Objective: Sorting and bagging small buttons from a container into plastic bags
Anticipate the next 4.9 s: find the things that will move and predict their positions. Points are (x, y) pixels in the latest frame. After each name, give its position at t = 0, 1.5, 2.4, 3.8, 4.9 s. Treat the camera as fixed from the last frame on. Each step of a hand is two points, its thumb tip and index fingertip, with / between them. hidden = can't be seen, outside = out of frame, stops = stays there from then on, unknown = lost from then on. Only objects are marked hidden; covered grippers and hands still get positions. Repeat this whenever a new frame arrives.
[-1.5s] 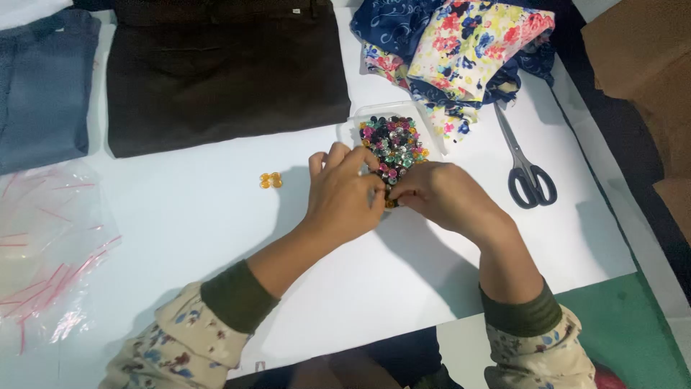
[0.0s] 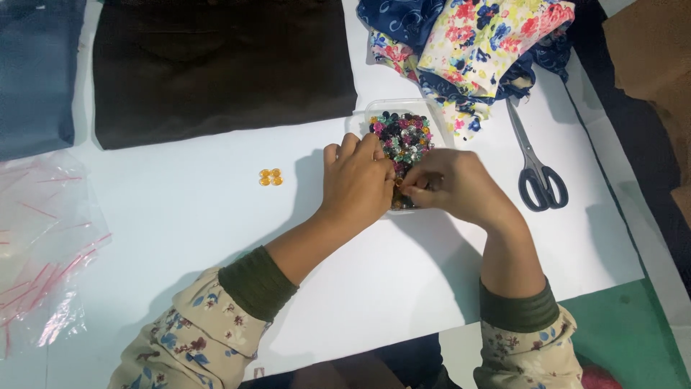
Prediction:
orange button: hidden (305, 199) (265, 197) (266, 192) (266, 192)
orange button: (399, 185) hidden (283, 188) stops
left hand: (385, 180)/(386, 184) (299, 205)/(293, 203) (251, 206)/(246, 197) (401, 155)/(399, 156) (385, 181)/(381, 173)
right hand: (408, 196)/(406, 183) (356, 182)/(354, 183) (281, 195)/(284, 188) (437, 184)/(429, 168) (422, 147)/(425, 138)

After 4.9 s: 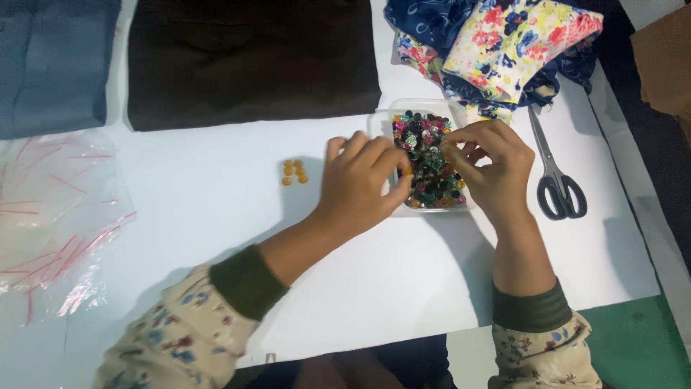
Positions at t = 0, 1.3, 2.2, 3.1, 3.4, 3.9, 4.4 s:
small clear zip bag with red strip: hidden hidden (50, 233) (69, 238) (133, 204) (179, 199) (204, 208)
orange button: (407, 171) hidden (271, 200) (271, 200) hidden hidden hidden
orange button: (446, 142) hidden (289, 198) (289, 198) (289, 198) hidden hidden
left hand: (404, 175)/(401, 167) (221, 212)/(216, 192) (23, 224)/(27, 220) (51, 217)/(59, 204) (140, 179)/(124, 185) (186, 181)/(168, 203) (224, 225)/(193, 218)
right hand: (443, 145)/(447, 135) (246, 228)/(221, 232) (50, 219)/(35, 213) (79, 201)/(75, 199) (166, 195)/(164, 164) (191, 207)/(181, 202) (209, 207)/(210, 196)

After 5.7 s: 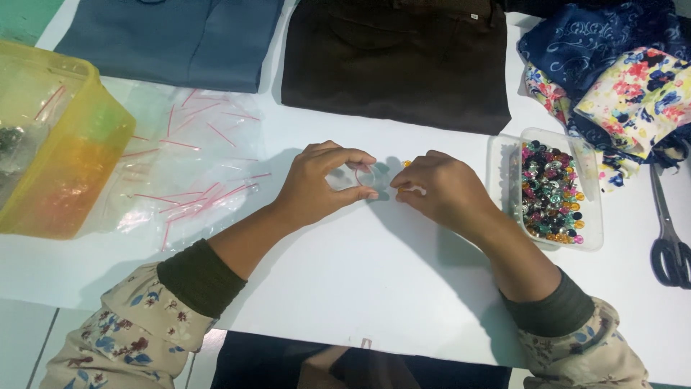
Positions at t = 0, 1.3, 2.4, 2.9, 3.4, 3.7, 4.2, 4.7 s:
right hand: (399, 195)/(395, 185) (419, 193)/(414, 185) (409, 177)/(402, 172) (406, 182)/(403, 175) (396, 175)/(392, 167) (385, 172)/(382, 163) (411, 171)/(406, 163) (402, 171)/(399, 164)

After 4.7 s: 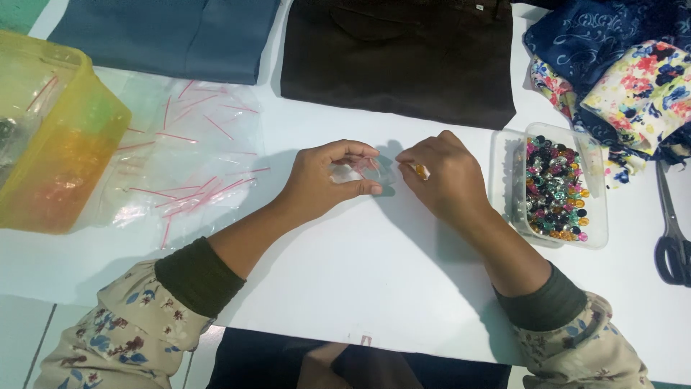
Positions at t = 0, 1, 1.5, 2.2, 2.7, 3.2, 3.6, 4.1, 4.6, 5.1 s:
right hand: (405, 165)/(402, 158) (416, 152)/(415, 143) (413, 161)/(409, 158) (381, 171)/(377, 162) (424, 157)/(425, 150) (413, 156)/(415, 147) (390, 162)/(390, 148) (425, 170)/(425, 165) (400, 159)/(400, 152) (390, 163)/(388, 156)

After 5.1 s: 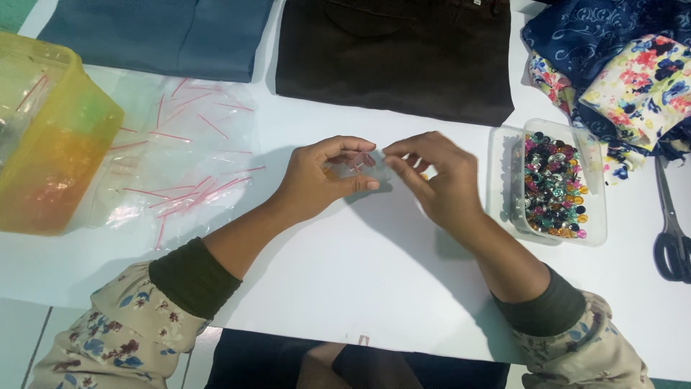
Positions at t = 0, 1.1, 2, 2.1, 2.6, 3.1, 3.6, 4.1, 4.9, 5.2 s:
small clear zip bag with red strip: (351, 163) (354, 166) (352, 163) (355, 165) (373, 179) (309, 178) outside (4, 119) outside hidden
left hand: (377, 187)/(372, 152) (378, 187)/(374, 151) (365, 164)/(373, 142) (365, 165)/(379, 140) (371, 185)/(383, 170) (309, 203)/(308, 184) outside outside outside (123, 79)/(82, 14)
right hand: (386, 160)/(384, 153) (381, 172)/(380, 161) (381, 175)/(370, 156) (381, 169)/(374, 160) (392, 157)/(397, 129) (319, 154)/(323, 120) outside (35, 96)/(42, 100) outside (340, 106)/(331, 103)

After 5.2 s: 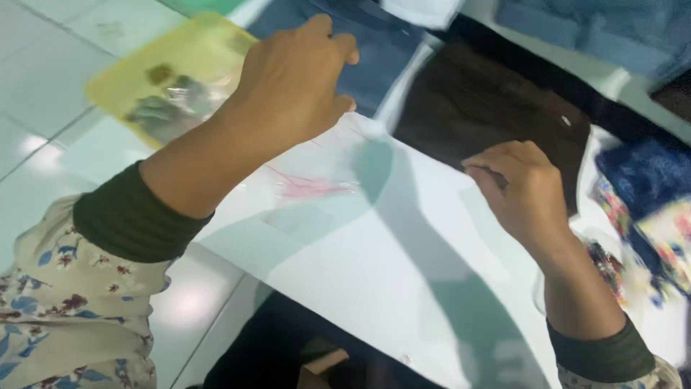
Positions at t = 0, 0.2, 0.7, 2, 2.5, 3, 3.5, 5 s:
left hand: (349, 103)/(347, 60) (453, 159)/(461, 122) (619, 289)/(629, 283) (596, 258)/(611, 255) (595, 265)/(614, 258) (594, 262)/(611, 257) (598, 254)/(618, 248) (597, 262)/(618, 257)
right hand: (471, 169)/(466, 164) (594, 226)/(591, 220) (649, 288)/(656, 282) (608, 269)/(615, 255) (617, 270)/(615, 263) (600, 275)/(607, 262) (609, 276)/(607, 271) (601, 280)/(604, 269)

